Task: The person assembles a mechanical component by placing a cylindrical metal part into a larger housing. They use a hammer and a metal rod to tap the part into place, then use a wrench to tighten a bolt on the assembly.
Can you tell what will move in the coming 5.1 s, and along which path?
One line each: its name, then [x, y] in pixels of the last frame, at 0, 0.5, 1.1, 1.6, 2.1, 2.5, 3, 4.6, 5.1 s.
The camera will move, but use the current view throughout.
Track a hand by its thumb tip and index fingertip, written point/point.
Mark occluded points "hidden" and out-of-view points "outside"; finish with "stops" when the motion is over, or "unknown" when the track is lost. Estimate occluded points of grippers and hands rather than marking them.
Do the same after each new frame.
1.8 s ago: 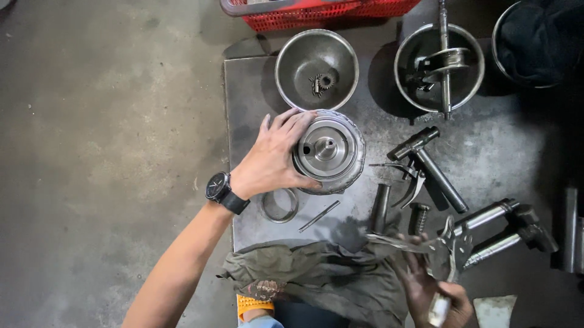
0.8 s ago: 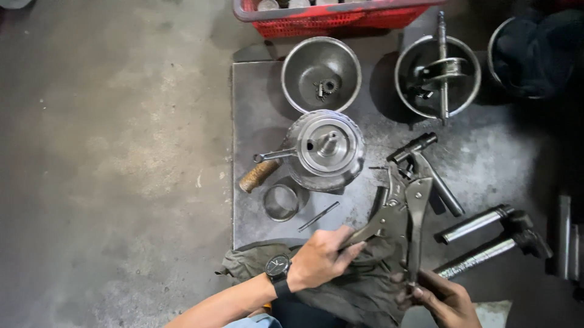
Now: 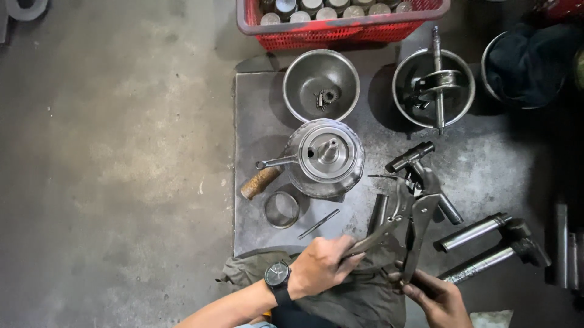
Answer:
steel locking pliers: [410, 221] [436, 253] [425, 204] [403, 197] [395, 196] [393, 194] [408, 198] hidden [411, 269]
crankshaft with connecting rod: [327, 152] [327, 152] [327, 152] [322, 155] [322, 154] [321, 155] [324, 155] [307, 153] [312, 155]
left hand: [363, 260]/[355, 251] [376, 278]/[362, 265] [332, 190]/[333, 127] [336, 191]/[337, 131] [331, 195]/[337, 132] [332, 195]/[338, 133] [335, 194]/[339, 132] [301, 190]/[300, 117] [342, 272]/[355, 246]
right hand: [402, 286]/[399, 267] [423, 292]/[392, 240] [414, 239]/[402, 202] [402, 226]/[393, 196] [398, 221]/[384, 188] [397, 217]/[384, 183] [423, 227]/[405, 195] unknown

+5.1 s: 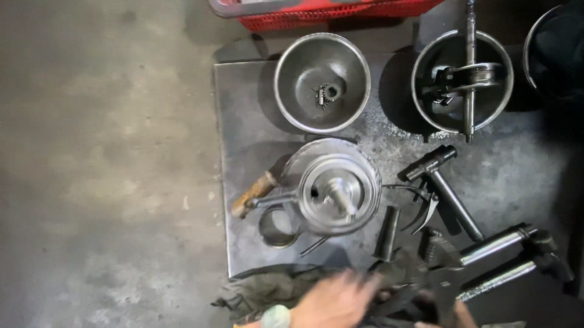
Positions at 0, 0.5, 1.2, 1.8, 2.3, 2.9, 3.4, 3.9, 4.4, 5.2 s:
steel locking pliers: [427, 284] [439, 257] [456, 288] [394, 242] [393, 239] [461, 250] [452, 238] [464, 237] [473, 238] [481, 233]
left hand: [356, 301]/[371, 274] [388, 309]/[381, 292] [403, 321]/[376, 295] [337, 217]/[325, 141] [337, 221]/[326, 147] [324, 230]/[300, 177] [398, 313]/[398, 301] [407, 316]/[401, 302] [407, 318]/[402, 300] [297, 202]/[293, 167]
right hand: [416, 321]/[408, 288] outside/[433, 302] outside/[406, 264] [393, 280]/[384, 238] [391, 266]/[396, 248] [447, 287]/[446, 272] [468, 317]/[455, 273] [468, 316]/[458, 281] [455, 309]/[453, 269] [474, 283]/[463, 231]

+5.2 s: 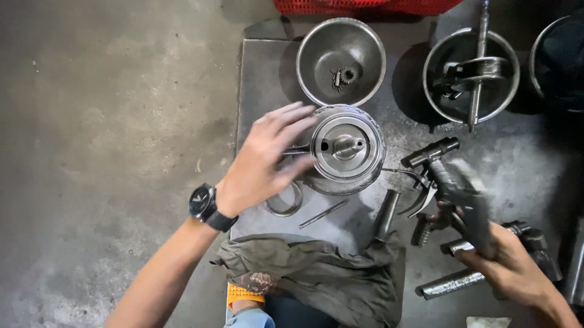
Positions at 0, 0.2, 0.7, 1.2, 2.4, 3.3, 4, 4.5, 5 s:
steel locking pliers: [467, 211] [429, 207] [401, 206] [402, 206] [411, 215] [412, 209] [427, 205] [431, 220] [421, 209]
left hand: [307, 151]/[307, 118] [340, 176]/[342, 102] [341, 177]/[345, 107] [339, 180]/[346, 108] [450, 299]/[432, 243] [463, 265]/[440, 249] [463, 273]/[440, 250] [352, 261]/[365, 250] [332, 124]/[324, 120]
right hand: [458, 256]/[451, 210] [437, 248]/[430, 207] [408, 243]/[393, 201] [394, 232]/[405, 215] [404, 232]/[417, 222] [396, 222]/[407, 218] [406, 218]/[426, 216] [413, 244]/[423, 195] [418, 226]/[414, 196]

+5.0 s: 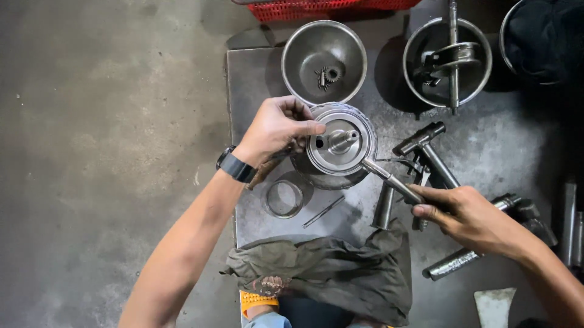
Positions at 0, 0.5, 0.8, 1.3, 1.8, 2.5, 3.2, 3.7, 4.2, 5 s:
steel locking pliers: [409, 193] [404, 199] [409, 195] [437, 212] [443, 223] [434, 190] stops
crankshaft with connecting rod: [338, 142] [334, 144] [344, 141] [357, 155] [357, 158] [353, 136] stops
steel hammer with dark cylindrical head: [433, 159] [433, 159] [433, 159] [433, 159] [433, 159] [434, 145] [525, 138] [535, 169] [483, 162] [388, 144]
thin metal punch rod: [323, 211] [323, 211] [323, 211] hidden hidden [337, 193] [298, 104] [312, 103] [317, 117] [310, 131]
left hand: [321, 126]/[313, 123] [319, 131]/[316, 124] [320, 123]/[320, 113] [323, 163]/[316, 104] [324, 166]/[320, 106] [327, 209]/[328, 202] [304, 119]/[312, 106] [321, 121]/[322, 107] [319, 131]/[334, 117] [315, 144]/[339, 119]
right hand: [410, 213]/[404, 185] [405, 217]/[402, 184] [435, 241]/[435, 199] [465, 258]/[463, 236] [451, 262]/[454, 243] [440, 165]/[448, 157] [503, 152]/[504, 163] [525, 192]/[523, 202] [468, 199]/[478, 134] [378, 169]/[375, 122]

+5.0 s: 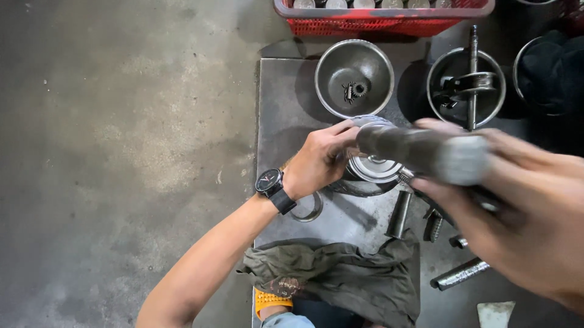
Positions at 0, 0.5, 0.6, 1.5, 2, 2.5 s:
steel hammer with dark cylindrical head: [443, 164] [441, 160] [421, 154] [493, 175] [490, 187] [477, 175]
thin metal punch rod: [352, 146] [351, 149] [351, 148] [357, 141] [344, 124] [362, 131]
left hand: [343, 157]/[372, 136] [343, 155]/[372, 134] [342, 156]/[369, 134] [357, 150]/[366, 137] [352, 135]/[355, 123] [363, 139]/[369, 128]
right hand: [422, 185]/[421, 143] [416, 175]/[415, 134] [415, 175]/[415, 132] [455, 194]/[458, 152] [457, 212]/[460, 164] [450, 199]/[456, 150]

